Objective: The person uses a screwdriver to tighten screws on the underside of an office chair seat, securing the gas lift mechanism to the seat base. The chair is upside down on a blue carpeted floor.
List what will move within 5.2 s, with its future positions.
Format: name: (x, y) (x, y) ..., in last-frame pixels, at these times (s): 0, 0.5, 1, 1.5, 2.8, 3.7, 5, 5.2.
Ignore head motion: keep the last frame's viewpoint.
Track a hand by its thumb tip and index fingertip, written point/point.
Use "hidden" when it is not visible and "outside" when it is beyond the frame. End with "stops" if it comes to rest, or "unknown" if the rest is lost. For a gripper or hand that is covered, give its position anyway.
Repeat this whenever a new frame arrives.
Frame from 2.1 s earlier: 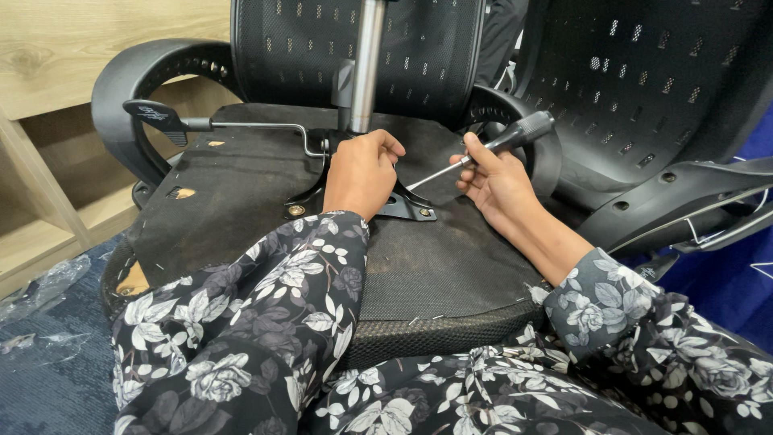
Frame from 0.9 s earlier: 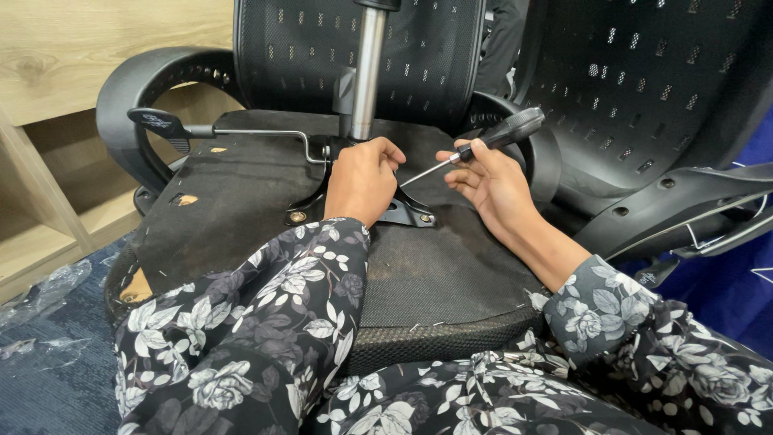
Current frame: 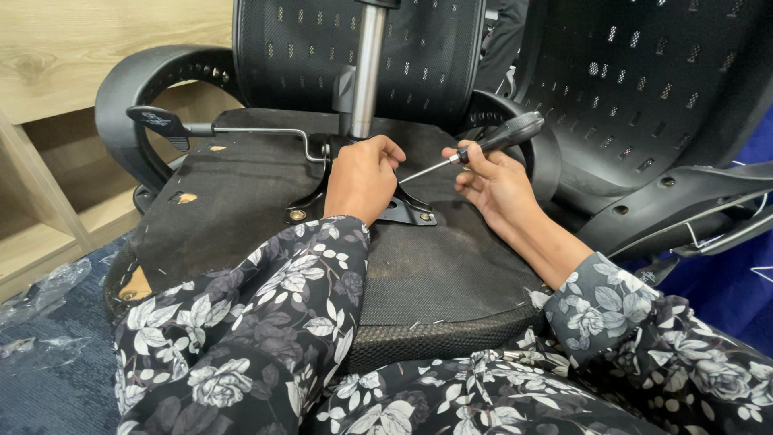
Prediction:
left hand: (381, 157)/(397, 157) (382, 158)/(398, 158) (382, 157)/(398, 157) (382, 157)/(398, 157) (381, 158)/(398, 158) (382, 158)/(398, 159) (387, 153)/(349, 113) (409, 174)/(342, 113)
right hand: (473, 143)/(460, 148) (473, 140)/(467, 151) (469, 140)/(466, 155) (473, 147)/(463, 146) (473, 151)/(469, 145) (463, 145)/(461, 156) (467, 127)/(460, 130) (475, 127)/(471, 129)

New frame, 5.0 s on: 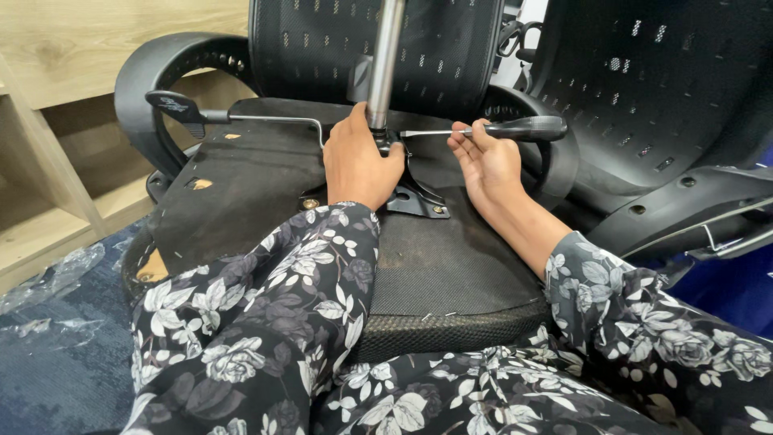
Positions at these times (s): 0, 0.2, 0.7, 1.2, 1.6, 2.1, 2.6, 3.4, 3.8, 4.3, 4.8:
black-handled screwdriver: (493, 129) (503, 130) (496, 118) (504, 112) (472, 109) (445, 125) (458, 122) (481, 136) (493, 124) (483, 145) (435, 169)
left hand: (398, 146)/(360, 105) (420, 167)/(353, 105) (413, 173)/(352, 103) (397, 163)/(355, 108) (304, 115)/(306, 137) (335, 139)/(330, 144) (345, 141)/(334, 139) (373, 147)/(362, 147) (356, 144)/(352, 142) (355, 154)/(343, 130) (350, 153)/(331, 132)
right hand: (479, 121)/(472, 124) (488, 121)/(483, 124) (473, 115)/(474, 115) (486, 101)/(485, 106) (452, 105)/(448, 110) (415, 146)/(415, 129) (427, 146)/(428, 127) (460, 147)/(457, 133) (481, 118)/(475, 130) (473, 138)/(466, 149) (402, 182)/(424, 185)

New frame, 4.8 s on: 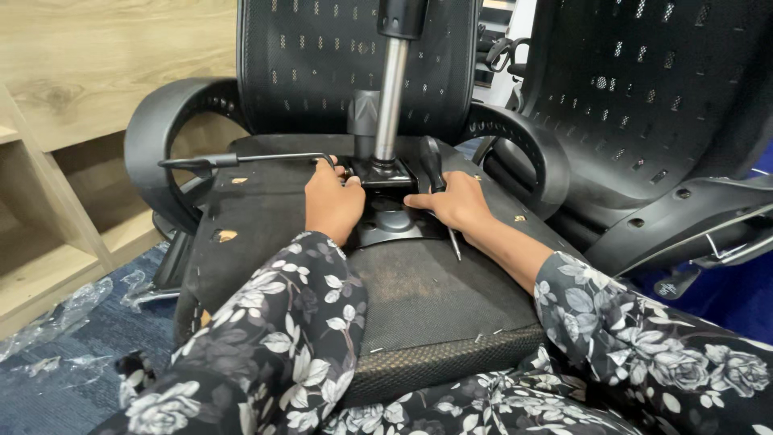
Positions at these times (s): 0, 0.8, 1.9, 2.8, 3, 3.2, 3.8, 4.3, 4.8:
black-handled screwdriver: (440, 191) (440, 173) (472, 130) (428, 133) (445, 129) (424, 137) (414, 137) (481, 133) (481, 140)
left hand: (355, 179)/(335, 159) (372, 179)/(357, 160) (358, 174)/(357, 165) (350, 174)/(357, 170) (356, 176)/(364, 171) (368, 185)/(377, 176) (378, 179)/(385, 168) (383, 174)/(390, 159) (386, 176)/(393, 156)
right hand: (408, 205)/(429, 207) (424, 187)/(443, 175) (462, 131)/(454, 138) (409, 144)/(424, 121) (424, 138)/(444, 116) (405, 150)/(420, 125) (398, 153)/(410, 131) (464, 135)/(484, 120) (465, 136)/(499, 123)

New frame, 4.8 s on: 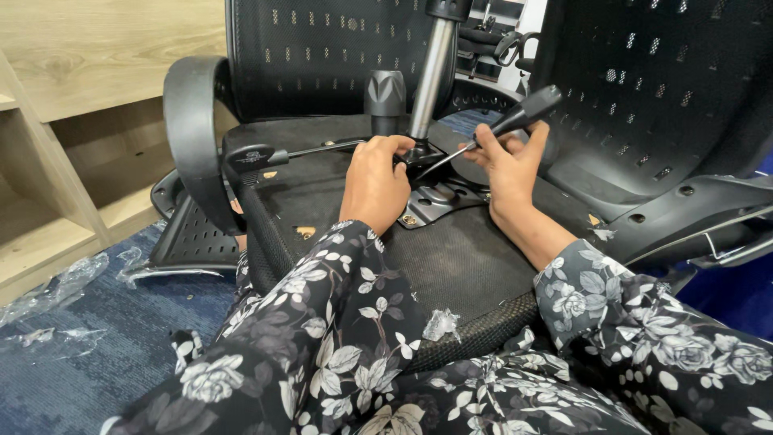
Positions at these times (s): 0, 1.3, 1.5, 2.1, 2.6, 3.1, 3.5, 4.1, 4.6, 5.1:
black-handled screwdriver: (495, 130) (499, 125) (499, 125) (501, 148) (496, 144) (496, 127) (497, 133) (494, 130) (494, 118) (495, 121)
left hand: (401, 165)/(409, 144) (442, 166)/(443, 163) (436, 162)/(446, 156) (435, 173)/(441, 165) (434, 172)/(441, 163) (427, 166)/(443, 155) (429, 170)/(442, 157) (414, 161)/(438, 134) (434, 170)/(440, 156) (429, 165)/(440, 158)
right hand: (480, 126)/(513, 115) (498, 127)/(490, 124) (499, 127)/(496, 133) (489, 133)/(482, 131) (481, 145)/(492, 148) (487, 140)/(484, 123) (487, 135)/(477, 126) (492, 137)/(488, 130) (494, 126)/(482, 128) (500, 128)/(493, 127)

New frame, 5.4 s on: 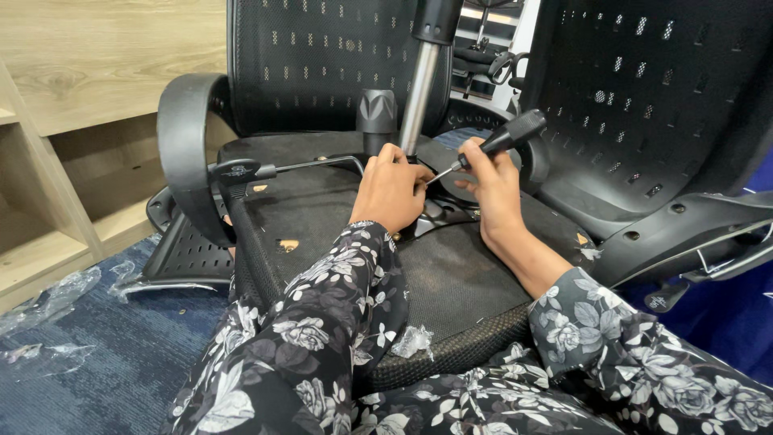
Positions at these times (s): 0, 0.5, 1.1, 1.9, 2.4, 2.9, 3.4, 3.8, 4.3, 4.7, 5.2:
black-handled screwdriver: (488, 147) (489, 148) (487, 147) (487, 151) (485, 151) (486, 154) (488, 157) (491, 164) (489, 164) (493, 170) (493, 171)
right hand: (470, 148)/(467, 144) (468, 154)/(482, 137) (480, 146)/(494, 131) (487, 147)/(506, 131) (499, 150)/(506, 137) (492, 145)/(507, 134) (479, 147)/(487, 138) (471, 159)/(487, 152) (476, 155)/(493, 152) (486, 165)/(524, 151) (511, 167)/(546, 152)

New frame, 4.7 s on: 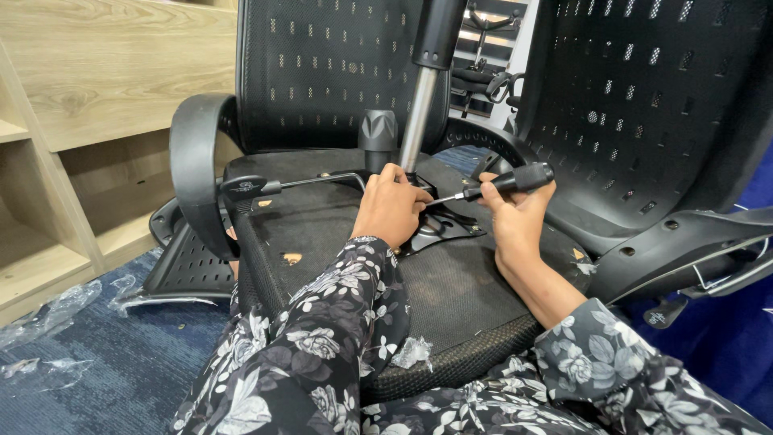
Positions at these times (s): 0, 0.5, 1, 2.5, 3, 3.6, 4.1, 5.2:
black-handled screwdriver: (493, 187) (492, 189) (492, 197) (493, 198) (491, 194) (492, 203) (497, 193) (493, 196)
right hand: (486, 183)/(523, 170) (511, 185)/(544, 171) (516, 181)/(540, 177) (507, 183)/(552, 179) (506, 186)/(542, 155) (508, 182)/(553, 160) (510, 182)/(553, 162) (496, 185)/(550, 153)

